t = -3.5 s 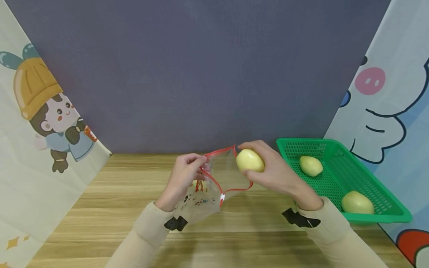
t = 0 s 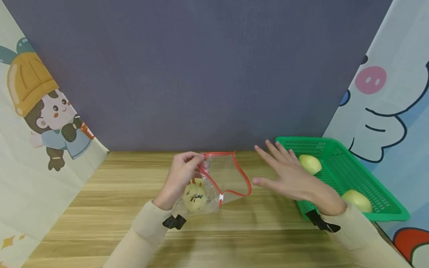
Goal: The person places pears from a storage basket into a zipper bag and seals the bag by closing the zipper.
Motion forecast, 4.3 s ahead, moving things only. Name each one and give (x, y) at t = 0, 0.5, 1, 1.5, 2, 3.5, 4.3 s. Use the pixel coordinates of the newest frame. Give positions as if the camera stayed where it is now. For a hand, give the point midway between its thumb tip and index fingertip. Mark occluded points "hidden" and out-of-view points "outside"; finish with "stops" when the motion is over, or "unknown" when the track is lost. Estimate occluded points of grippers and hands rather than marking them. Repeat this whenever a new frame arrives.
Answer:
yellow pear: (357, 202) (357, 202) (357, 202) (357, 202) (357, 202) (357, 202) (331, 199)

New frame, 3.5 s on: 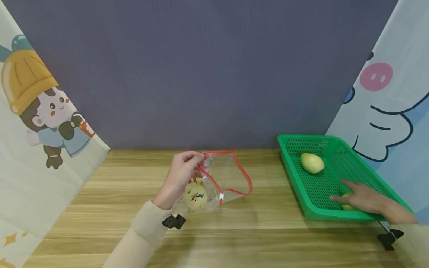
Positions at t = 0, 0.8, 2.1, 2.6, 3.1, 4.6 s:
yellow pear: (351, 203) (350, 202) (349, 190) (348, 185) (340, 182) hidden
right hand: (341, 189) (335, 201) (328, 179) (321, 173) (311, 169) unknown

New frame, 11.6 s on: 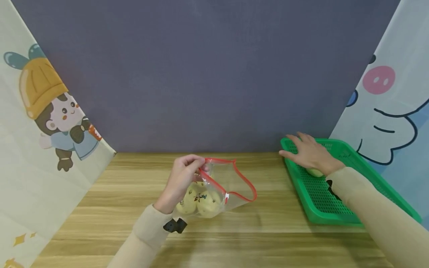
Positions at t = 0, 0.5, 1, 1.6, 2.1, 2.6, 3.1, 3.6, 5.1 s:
yellow pear: (315, 171) (315, 171) (315, 171) (315, 171) (315, 166) (316, 171) (313, 171) (307, 164) (306, 150)
right hand: (287, 145) (296, 144) (302, 147) (308, 156) (310, 164) (310, 172) (314, 171) (308, 162) (300, 146)

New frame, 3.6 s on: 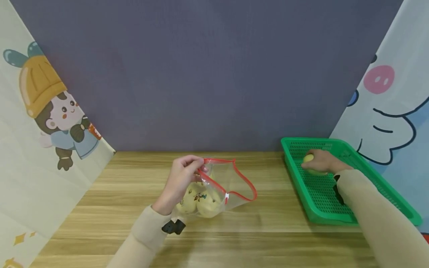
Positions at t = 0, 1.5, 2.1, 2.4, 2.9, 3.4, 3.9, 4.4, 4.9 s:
yellow pear: (314, 164) (308, 151) (298, 150) (291, 151) (281, 154) (270, 158) (260, 166) (253, 173) (247, 176)
right hand: (308, 161) (301, 146) (291, 144) (285, 146) (275, 151) (264, 158) (254, 167) (246, 174) (239, 178)

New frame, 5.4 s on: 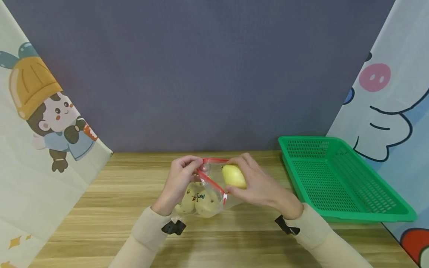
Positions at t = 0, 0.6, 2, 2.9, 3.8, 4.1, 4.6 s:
clear zipper bag with red seal: (213, 188) (215, 192) (215, 190) (215, 188) (218, 178) (214, 180) (218, 177)
yellow pear: (184, 202) (184, 202) (184, 202) (184, 202) (187, 204) (188, 205) (196, 200)
yellow pear: (207, 203) (207, 203) (207, 203) hidden (206, 196) (210, 198) (218, 198)
yellow pear: (234, 176) (226, 200) (226, 200) (226, 200) (224, 183) (228, 179) (238, 185)
left hand: (205, 162) (205, 162) (206, 160) (224, 214) (202, 183) (193, 173) (183, 159)
right hand: (229, 178) (233, 168) (236, 168) (238, 165) (247, 157) (253, 151) (264, 144)

